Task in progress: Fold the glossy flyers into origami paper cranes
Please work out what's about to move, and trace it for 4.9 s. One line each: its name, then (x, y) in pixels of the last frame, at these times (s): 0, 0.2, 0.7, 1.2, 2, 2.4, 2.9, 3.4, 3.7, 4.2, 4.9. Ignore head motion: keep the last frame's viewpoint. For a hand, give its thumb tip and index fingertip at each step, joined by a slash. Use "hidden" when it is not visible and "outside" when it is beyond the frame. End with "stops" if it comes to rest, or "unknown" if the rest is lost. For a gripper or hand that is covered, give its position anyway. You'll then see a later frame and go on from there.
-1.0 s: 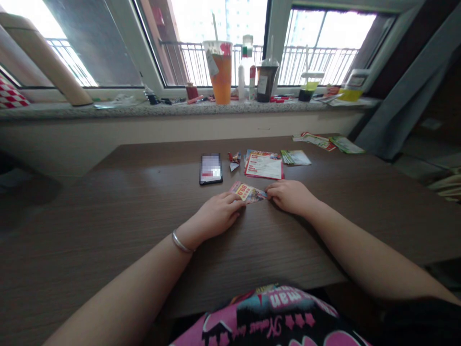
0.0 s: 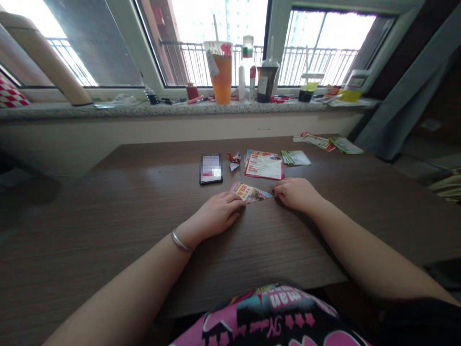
square glossy flyer with red border: (249, 193) (248, 193) (246, 194) (250, 204) (246, 201) (249, 197) (254, 194) (254, 196) (253, 200) stops
left hand: (238, 214)/(246, 208) (239, 214)/(246, 209) (243, 213)/(250, 211) (237, 210)/(243, 200) (238, 213)/(244, 195) (238, 211)/(230, 179) (236, 212)/(246, 203) (234, 213)/(246, 205) (231, 213)/(246, 207) (240, 221)/(245, 204) (242, 215)/(249, 216)
right hand: (279, 193)/(279, 198) (280, 191)/(280, 197) (260, 207)/(251, 201) (259, 205)/(256, 201) (259, 211)/(260, 205) (264, 199)/(267, 201) (270, 191)/(275, 196) (269, 196)/(267, 191) (264, 210)/(252, 201) (262, 215)/(251, 203) (259, 212)/(253, 199)

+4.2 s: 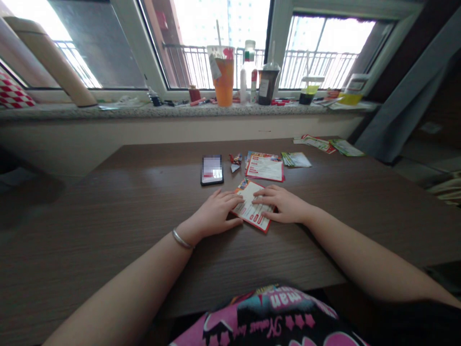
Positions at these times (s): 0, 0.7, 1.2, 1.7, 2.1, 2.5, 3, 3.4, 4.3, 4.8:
square glossy flyer with red border: (253, 204) (252, 203) (251, 206) (249, 207) (248, 203) (248, 198) (248, 208) (249, 206) (251, 211) (250, 213)
left hand: (241, 221)/(246, 204) (243, 215)/(249, 216) (237, 213)/(246, 212) (243, 229)/(250, 212) (242, 218)/(247, 213) (241, 210)/(240, 209) (243, 212)/(240, 205) (243, 211)/(243, 200) (245, 214)/(249, 206) (246, 215)/(250, 210)
right hand: (262, 215)/(252, 204) (259, 212)/(254, 199) (264, 206)/(254, 206) (262, 220)/(252, 209) (263, 221)/(253, 212) (264, 211)/(259, 214) (264, 209)/(262, 214) (262, 202)/(265, 206) (263, 200)/(257, 201) (260, 200)/(254, 200)

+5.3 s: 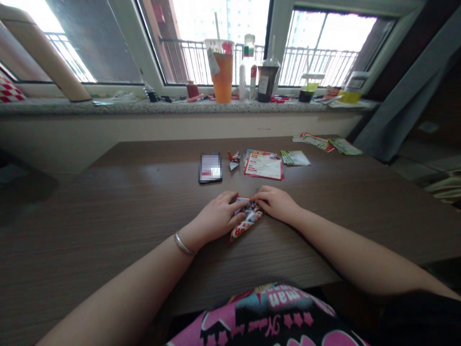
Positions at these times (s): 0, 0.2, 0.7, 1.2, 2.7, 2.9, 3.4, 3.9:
square glossy flyer with red border: (246, 214) (246, 214) (244, 216) (243, 218) (243, 210) (243, 208) (242, 202) (239, 198)
left hand: (245, 215)/(249, 203) (244, 215)/(249, 202) (240, 206)/(243, 201) (240, 207)/(241, 193) (242, 198)/(240, 198) (241, 199)/(240, 197) (236, 194)/(234, 196) (235, 191)/(230, 194)
right hand: (256, 201)/(250, 202) (255, 200)/(249, 201) (253, 199)/(248, 200) (254, 201)/(248, 199) (252, 201)/(250, 201) (252, 201)/(251, 201) (254, 196)/(253, 197) (256, 195)/(257, 194)

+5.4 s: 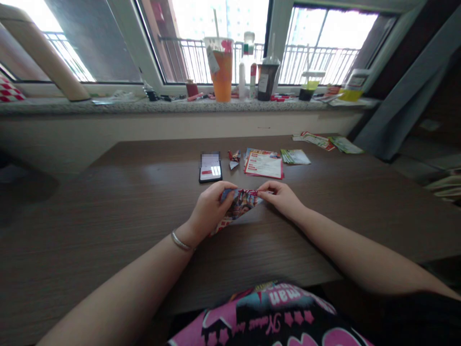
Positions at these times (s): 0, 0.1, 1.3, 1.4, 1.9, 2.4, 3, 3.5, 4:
square glossy flyer with red border: (239, 204) (238, 205) (234, 219) (234, 219) (235, 217) (235, 217) (234, 215) (235, 213) (243, 195)
left hand: (232, 193)/(236, 191) (232, 193)/(236, 191) (233, 201)/(237, 201) (233, 200)/(237, 200) (232, 199)/(235, 199) (231, 199)/(235, 200) (231, 198)/(234, 200) (231, 199)/(235, 195) (238, 205)/(239, 205)
right hand: (257, 194)/(257, 194) (257, 194)/(257, 194) (249, 217)/(245, 210) (248, 218)/(245, 210) (249, 212)/(239, 211) (249, 215)/(242, 217) (248, 219)/(242, 220) (248, 218)/(241, 220) (251, 207)/(244, 209)

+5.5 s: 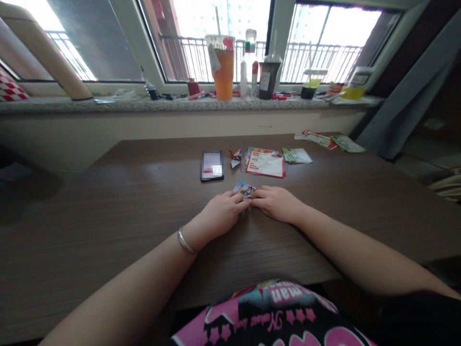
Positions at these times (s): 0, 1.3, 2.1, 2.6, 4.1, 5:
right hand: (256, 206)/(247, 204) (270, 201)/(266, 203) (279, 199)/(277, 201) (284, 197)/(282, 201) (260, 206)/(252, 203) (261, 204)/(253, 203)

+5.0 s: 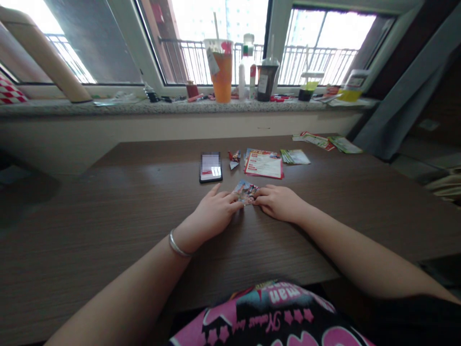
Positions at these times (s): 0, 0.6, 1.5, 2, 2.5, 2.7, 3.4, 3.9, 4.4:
left hand: (233, 209)/(247, 205) (221, 208)/(236, 209) (212, 211)/(223, 215) (206, 212)/(216, 216) (201, 207)/(204, 213) (222, 204)/(223, 204) (232, 205)/(233, 197) (223, 205)/(230, 193) (218, 207)/(227, 193)

